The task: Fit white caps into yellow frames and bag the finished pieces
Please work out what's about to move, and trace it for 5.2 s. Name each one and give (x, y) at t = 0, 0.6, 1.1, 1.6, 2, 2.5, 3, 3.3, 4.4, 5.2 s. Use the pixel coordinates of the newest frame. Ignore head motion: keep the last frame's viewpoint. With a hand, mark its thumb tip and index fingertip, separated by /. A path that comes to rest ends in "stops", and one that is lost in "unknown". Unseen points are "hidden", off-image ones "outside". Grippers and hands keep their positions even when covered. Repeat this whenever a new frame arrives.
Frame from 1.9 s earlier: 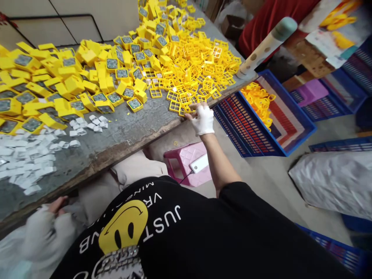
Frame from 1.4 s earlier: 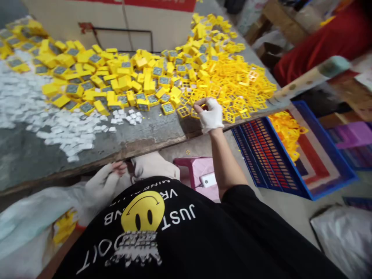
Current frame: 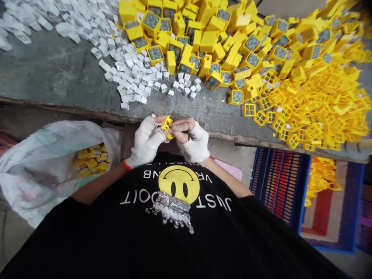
yellow four-slot frame: (167, 126) (152, 123) (150, 121) (154, 125) (170, 127) (155, 138) (164, 141) (161, 132) (156, 128) (172, 147)
small white cap: hidden (157, 131) (153, 126) (157, 128) (168, 131) (154, 142) (163, 145) (159, 136) (154, 132) (172, 152)
small white cap: hidden hidden hidden hidden (187, 107) (158, 133) (163, 138) (158, 129) (158, 125) (173, 143)
small white cap: hidden hidden hidden hidden hidden hidden hidden hidden (160, 131) (177, 148)
small white cap: hidden hidden hidden hidden hidden hidden hidden hidden (182, 88) (168, 145)
left hand: (167, 129)/(163, 120) (151, 127)/(148, 116) (149, 122)/(143, 114) (148, 119)/(149, 118) (159, 120)/(162, 121) (148, 136)/(154, 128) (162, 136)/(163, 132) (156, 124)/(157, 125) (149, 119)/(152, 123) (167, 133)/(176, 138)
right hand: (172, 134)/(169, 135) (158, 133)/(156, 132) (149, 130)/(154, 125) (178, 95)/(175, 88) (179, 106)/(180, 106) (155, 141)/(165, 130) (165, 136)/(173, 133) (195, 100)/(196, 95) (187, 95)/(181, 90) (176, 145)/(173, 147)

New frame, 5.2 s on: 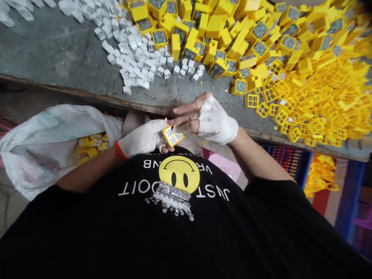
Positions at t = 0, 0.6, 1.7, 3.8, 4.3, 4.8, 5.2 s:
yellow four-slot frame: (173, 136) (171, 125) (170, 119) hidden hidden hidden hidden
yellow four-slot frame: (252, 101) (252, 101) (252, 101) (252, 101) (252, 101) (236, 99) (176, 123)
yellow block with grey insert: (217, 69) (217, 69) (184, 116) hidden hidden hidden hidden
small white cap: (172, 140) (167, 127) hidden hidden hidden hidden hidden
small white cap: (174, 131) (176, 123) hidden hidden hidden hidden hidden
small white cap: (177, 136) (172, 130) hidden hidden hidden hidden hidden
small white cap: (169, 133) (170, 120) hidden hidden hidden hidden hidden
left hand: (168, 121)/(177, 126) (170, 117)/(175, 122) (167, 110)/(169, 106) unknown
right hand: (177, 129)/(174, 134) (215, 79)/(209, 70) (178, 129)/(176, 102) unknown

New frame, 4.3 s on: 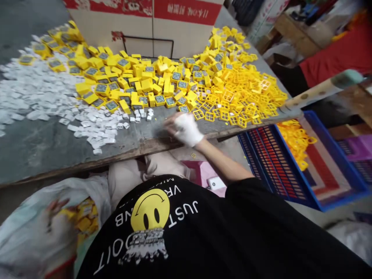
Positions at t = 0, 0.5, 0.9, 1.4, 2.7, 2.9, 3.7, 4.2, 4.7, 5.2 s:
yellow four-slot frame: (199, 115) (182, 123) (144, 162) (129, 154) (124, 160) (121, 166) (107, 176) (118, 171) (112, 183) (108, 180)
small white cap: hidden hidden hidden (152, 115) (131, 155) (129, 159) (111, 170) (111, 171) stops
small white cap: hidden hidden hidden hidden (128, 164) (126, 170) (109, 178) (121, 173) (115, 177) (109, 181)
small white cap: hidden hidden hidden hidden hidden hidden (120, 140) (125, 175) (120, 177) (116, 179)
right hand: (162, 130)/(159, 128) (178, 126)/(184, 129) (147, 142)/(151, 140) (155, 123)/(153, 123) (131, 153)/(135, 155) (132, 158)/(137, 159) (121, 143)/(118, 138) (123, 181)/(128, 176) (126, 180)/(122, 182) (110, 146)/(111, 143)

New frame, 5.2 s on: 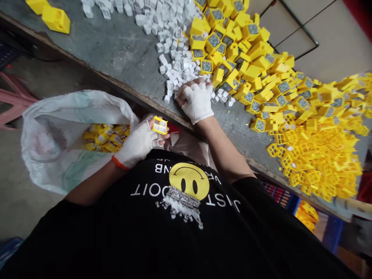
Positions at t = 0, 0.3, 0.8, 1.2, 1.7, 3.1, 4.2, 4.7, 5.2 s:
yellow four-slot frame: (160, 126) (166, 127) (175, 127) (180, 129) (178, 126) (186, 129) hidden hidden hidden
yellow block with grey insert: (217, 77) (217, 77) (217, 77) (217, 77) (219, 75) (199, 131) hidden hidden hidden
small white cap: (163, 123) (170, 125) (179, 126) (180, 125) (182, 124) hidden hidden hidden hidden
small white cap: (156, 127) (163, 129) (172, 129) (173, 128) (174, 128) hidden hidden hidden hidden
small white cap: (162, 129) (169, 131) (176, 132) (178, 131) (179, 130) hidden hidden hidden hidden
small white cap: hidden hidden (191, 114) (185, 117) (176, 122) hidden hidden hidden hidden
left hand: (154, 119)/(161, 120) (161, 120)/(167, 122) (170, 121)/(175, 124) (182, 123)/(183, 122) (173, 123)/(176, 121) (190, 125)/(188, 119) unknown
right hand: (175, 98)/(176, 96) (189, 113)/(193, 112) (191, 117)/(190, 114) (180, 126)/(177, 124) (209, 83)/(213, 67) (192, 140)/(190, 118) (176, 151)/(182, 111) (234, 125)/(228, 119) (280, 119)/(277, 125)

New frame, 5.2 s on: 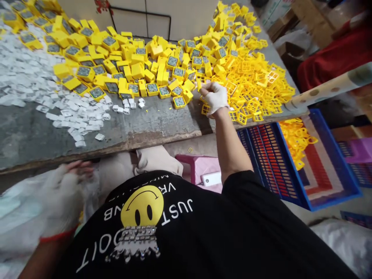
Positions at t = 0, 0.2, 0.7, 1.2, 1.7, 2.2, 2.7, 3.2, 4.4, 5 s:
yellow four-slot frame: (205, 86) (145, 141) (119, 152) (131, 147) (132, 147) (123, 149) (129, 152) (128, 156) (98, 168) (105, 164)
small white cap: hidden (141, 106) (143, 106) (124, 141) (125, 151) (117, 151) hidden hidden (85, 175) (92, 174)
small white cap: hidden hidden hidden (135, 105) (135, 105) (147, 104) hidden hidden (86, 176) (91, 173)
small white cap: hidden hidden hidden hidden hidden hidden hidden hidden (91, 167) (100, 162)
small white cap: (100, 137) (100, 137) (100, 137) (100, 137) (100, 137) (100, 137) (100, 137) (100, 137) (100, 137) (108, 151)
right hand: (193, 89)/(196, 94) (151, 145)/(153, 144) (147, 109)/(145, 103) (135, 143)/(138, 139) (138, 157)/(139, 154) (145, 104)/(146, 100) (127, 153)/(126, 149) (128, 151)/(129, 147) (117, 138)/(114, 134) (109, 152)/(110, 150)

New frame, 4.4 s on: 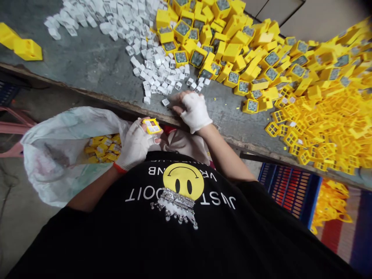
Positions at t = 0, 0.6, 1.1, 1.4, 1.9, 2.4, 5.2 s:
yellow four-slot frame: (152, 126) (156, 126) (174, 132) (183, 129) (183, 129) (182, 130) hidden
yellow four-slot frame: (272, 129) (272, 129) (272, 129) (272, 129) (272, 129) (272, 129) (208, 126)
yellow block with grey insert: (251, 106) (251, 106) (251, 106) (251, 104) (224, 105) (220, 117) hidden
small white cap: (156, 129) (158, 130) (175, 136) (184, 134) (184, 133) (183, 134) hidden
small white cap: (151, 129) (151, 128) (177, 133) (189, 131) (186, 131) (184, 132) hidden
small white cap: (148, 123) (153, 122) (173, 128) (182, 125) (182, 125) (181, 126) hidden
small white cap: (166, 102) (166, 116) (182, 131) (192, 128) (190, 128) (189, 129) hidden
left hand: (148, 121)/(148, 119) (148, 117)/(154, 121) (177, 122)/(179, 126) (183, 121)/(188, 129) (184, 120)/(183, 125) (182, 119)/(182, 124) (192, 122)/(194, 122)
right hand: (173, 108)/(169, 102) (165, 118)/(163, 115) (196, 131)/(187, 125) (250, 109)/(251, 98) (219, 110)/(228, 98) (222, 124)/(215, 108) (208, 133)/(206, 133)

